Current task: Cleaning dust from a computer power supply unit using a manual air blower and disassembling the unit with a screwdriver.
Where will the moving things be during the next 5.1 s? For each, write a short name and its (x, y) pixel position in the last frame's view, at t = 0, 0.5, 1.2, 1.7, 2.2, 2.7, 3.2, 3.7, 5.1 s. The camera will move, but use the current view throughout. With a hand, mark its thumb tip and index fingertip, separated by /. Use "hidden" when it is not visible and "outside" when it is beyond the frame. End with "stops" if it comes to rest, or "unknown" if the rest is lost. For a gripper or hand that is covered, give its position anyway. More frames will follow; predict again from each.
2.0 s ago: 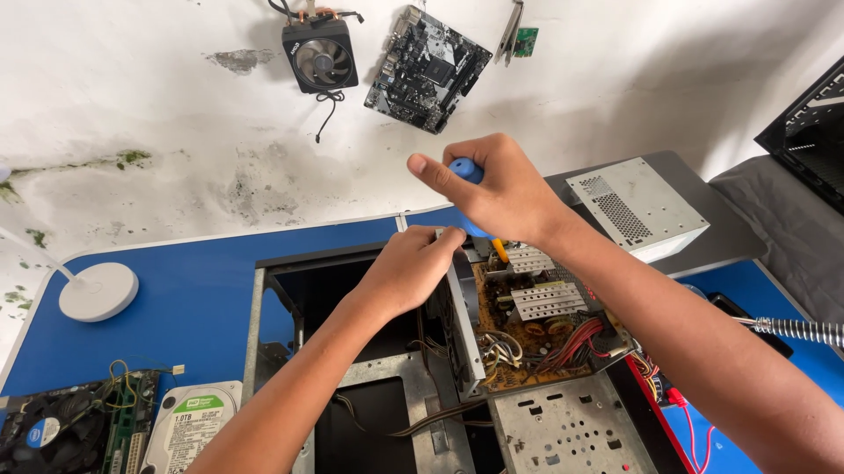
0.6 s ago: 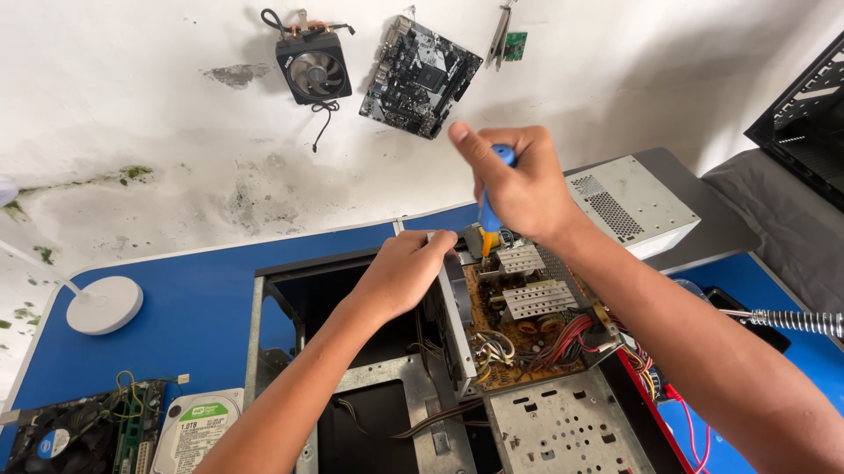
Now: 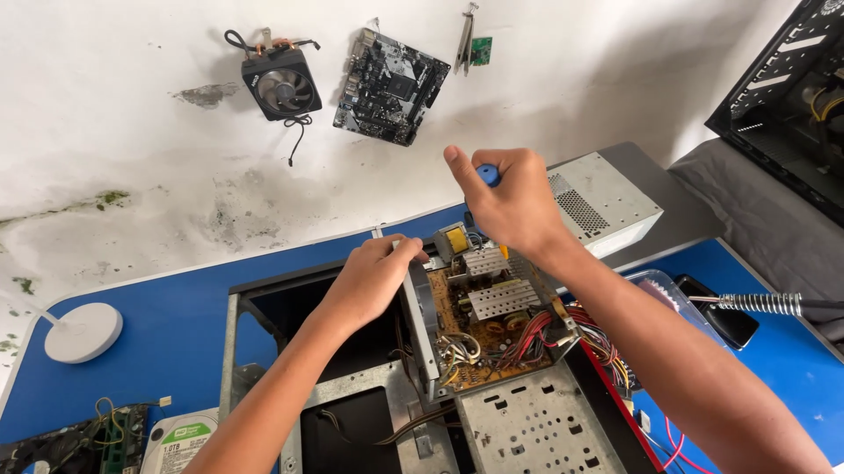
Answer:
blue rubber air blower: (489, 184) (556, 184) (670, 208) (724, 279) (691, 295) (669, 305) (656, 343) stops
left hand: (416, 243)/(427, 273) (497, 237)/(466, 201) (610, 265)/(600, 284) (647, 281)/(658, 279) (693, 345)/(707, 306) (698, 357)/(687, 343) (636, 263)/(640, 241) (439, 235)/(432, 195) (460, 244)/(453, 221)
right hand: (457, 148)/(480, 209) (520, 123)/(518, 159) (684, 192)/(685, 168) (722, 285)/(726, 259) (703, 339)/(720, 317) (669, 356)/(697, 320) (648, 270)/(666, 253) (557, 230)/(611, 191) (559, 226)/(606, 190)

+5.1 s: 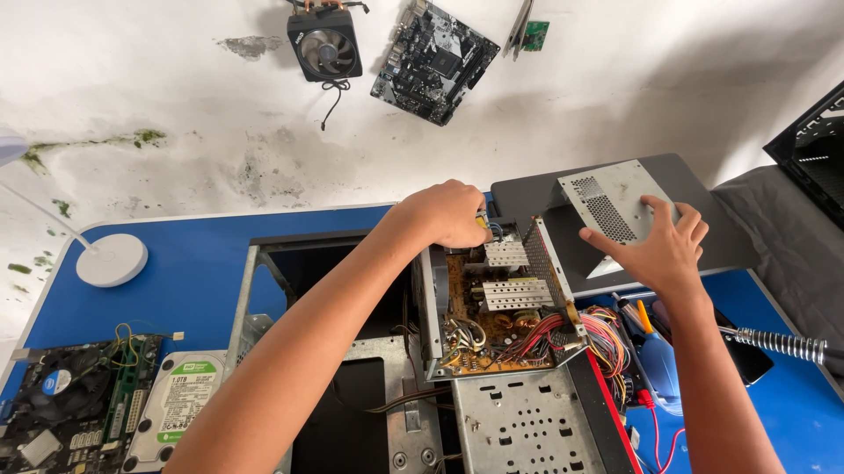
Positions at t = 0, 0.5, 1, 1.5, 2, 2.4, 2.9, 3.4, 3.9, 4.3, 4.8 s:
left hand: (481, 234)/(477, 210) (482, 236)/(474, 215) (515, 192)/(507, 196) (615, 246)/(596, 251) (587, 296)/(576, 274) (459, 326)/(457, 299) (238, 429)/(233, 415) outside outside outside outside
right hand: (585, 232)/(641, 202) (632, 239)/(665, 218) (646, 282)/(648, 279) (666, 303)/(668, 302) (610, 308)/(618, 295) (471, 349)/(461, 310) (245, 433)/(210, 410) outside outside outside/(170, 473) outside

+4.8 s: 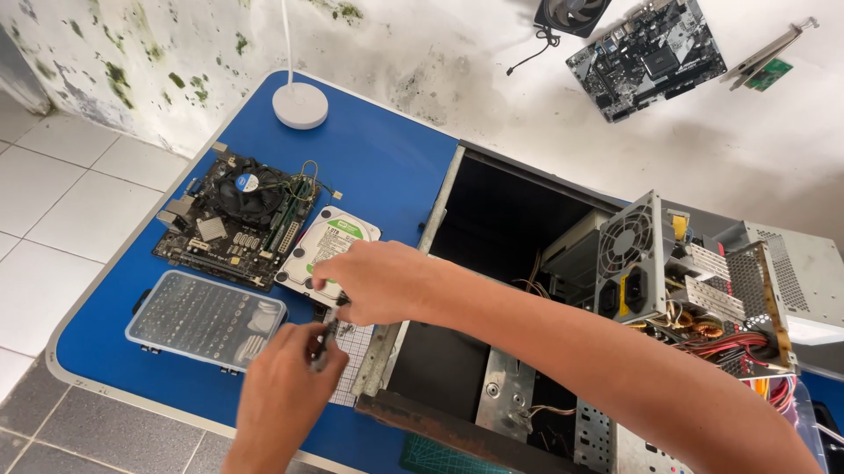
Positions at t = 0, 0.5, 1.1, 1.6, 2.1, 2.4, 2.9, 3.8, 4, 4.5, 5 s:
black and white screwdriver: (324, 338) (388, 256) (795, 286) outside (799, 411) (773, 415) (750, 430) outside outside outside outside
left hand: (336, 350)/(329, 335) (399, 279)/(386, 252) (792, 326)/(806, 299) outside outside outside/(842, 382) outside outside outside outside (842, 259)/(827, 263)
right hand: (336, 316)/(322, 294) (406, 224)/(398, 202) (801, 274)/(800, 249) outside (780, 421)/(774, 429) (756, 422)/(761, 451) (743, 431)/(745, 448) outside outside outside outside

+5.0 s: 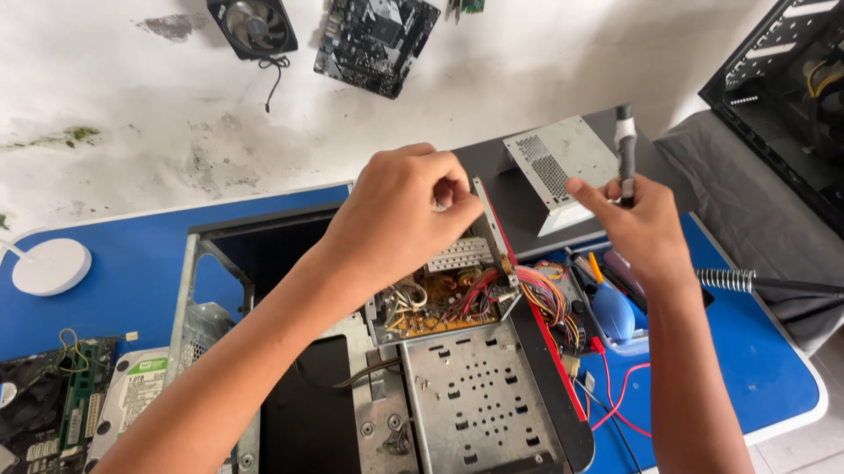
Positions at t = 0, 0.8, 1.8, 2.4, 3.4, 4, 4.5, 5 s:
black and white screwdriver: (626, 165) (608, 140) (598, 148) (644, 131) (592, 113) (499, 148) (475, 161) (468, 163)
perforated metal power supply cover: (562, 165) (562, 165) (558, 165) (594, 123) (482, 102) (414, 146) (405, 180) (399, 182)
left hand: (467, 196)/(460, 206) (507, 200)/(535, 186) (452, 184)/(456, 181) (418, 162)/(430, 165) (396, 198)/(411, 177) (438, 158)/(426, 198) (435, 171)/(431, 206) (418, 178)/(426, 212)
right hand: (572, 185)/(618, 211) (524, 202)/(593, 214) (526, 208)/(599, 188) (564, 180)/(631, 169) (464, 218)/(570, 166) (429, 276)/(495, 195) (417, 295)/(464, 173) (413, 297)/(468, 204)

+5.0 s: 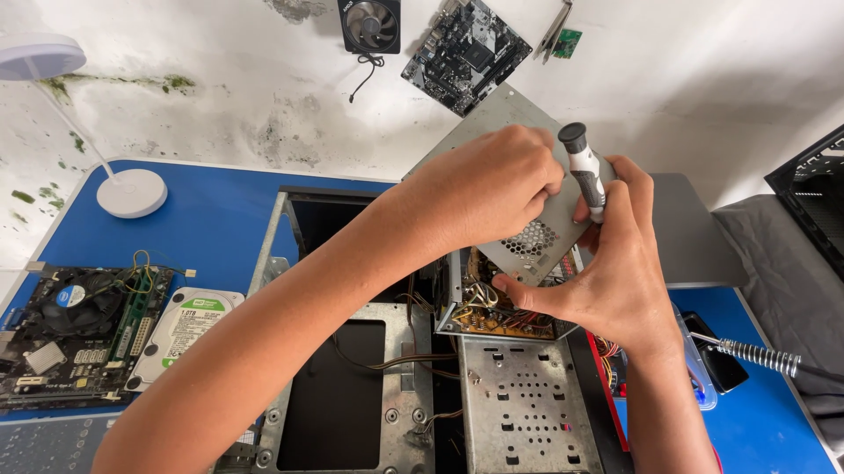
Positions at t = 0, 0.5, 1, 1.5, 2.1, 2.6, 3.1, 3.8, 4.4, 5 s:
black and white screwdriver: (587, 179) (585, 176) (598, 171) (631, 159) (753, 250) (624, 305) (625, 315) (712, 194) (635, 200) (636, 216)
perforated metal power supply cover: (521, 182) (520, 183) (525, 171) (535, 159) (548, 175) (549, 189) (544, 195) (530, 201) (521, 198) (516, 197)
left hand: (532, 183)/(529, 216) (519, 178)/(525, 204) (534, 199)/(533, 186) (532, 187)/(528, 195) (510, 163)/(488, 212) (516, 172)/(508, 211) (513, 170)/(503, 212) (487, 185)/(468, 235) (485, 188)/(462, 234) (483, 189)/(461, 236)
right hand: (501, 289)/(574, 216) (499, 286)/(577, 223) (513, 277)/(587, 223) (521, 257)/(612, 203) (690, 226)/(705, 298) (609, 328)/(611, 326) (602, 333)/(604, 338) (657, 234)/(666, 214) (611, 231)/(611, 233) (621, 238)/(605, 232)

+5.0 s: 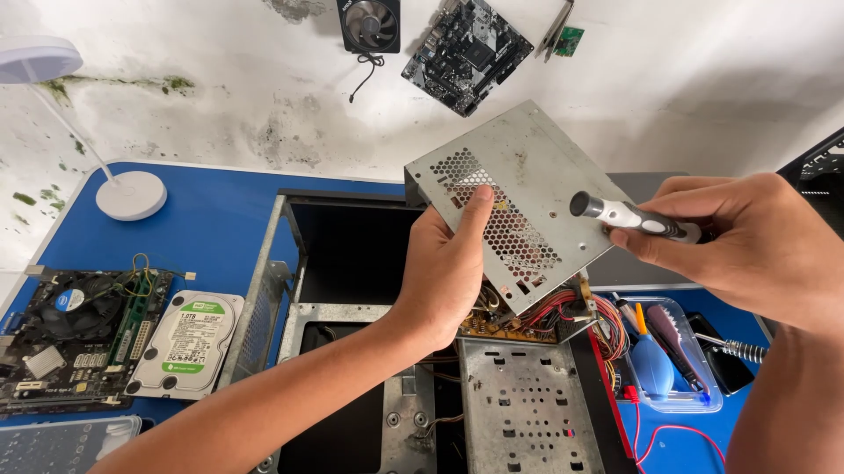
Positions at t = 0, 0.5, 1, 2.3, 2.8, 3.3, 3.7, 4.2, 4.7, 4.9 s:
black and white screwdriver: (640, 221) (723, 174) (698, 171) (742, 184) (751, 185) (755, 189) (755, 190) (764, 193) (720, 200) (701, 188)
perforated metal power supply cover: (517, 203) (530, 193) (564, 146) (616, 139) (623, 141) (633, 143) (631, 145) (632, 141) (591, 146) (571, 140)
small yellow-taped transformer: hidden hidden hidden (489, 219) (491, 219) (489, 220) (509, 169) (520, 180) (529, 171) (518, 175)
left hand: (483, 194)/(460, 242) (493, 179)/(486, 226) (540, 132)/(500, 202) (498, 213)/(484, 207) (488, 208)/(483, 199) (496, 216)/(490, 210) (523, 183)/(508, 181) (552, 171)/(518, 172) (571, 204)/(562, 156) (543, 203)/(528, 197)
right hand: (624, 244)/(608, 237) (648, 186)/(724, 223) (565, 261)/(662, 184) (619, 226)/(708, 199) (628, 227)/(712, 201) (648, 225)/(719, 207) (645, 229)/(720, 206) (649, 233)/(720, 209) (598, 248)/(679, 209) (581, 248)/(664, 201)

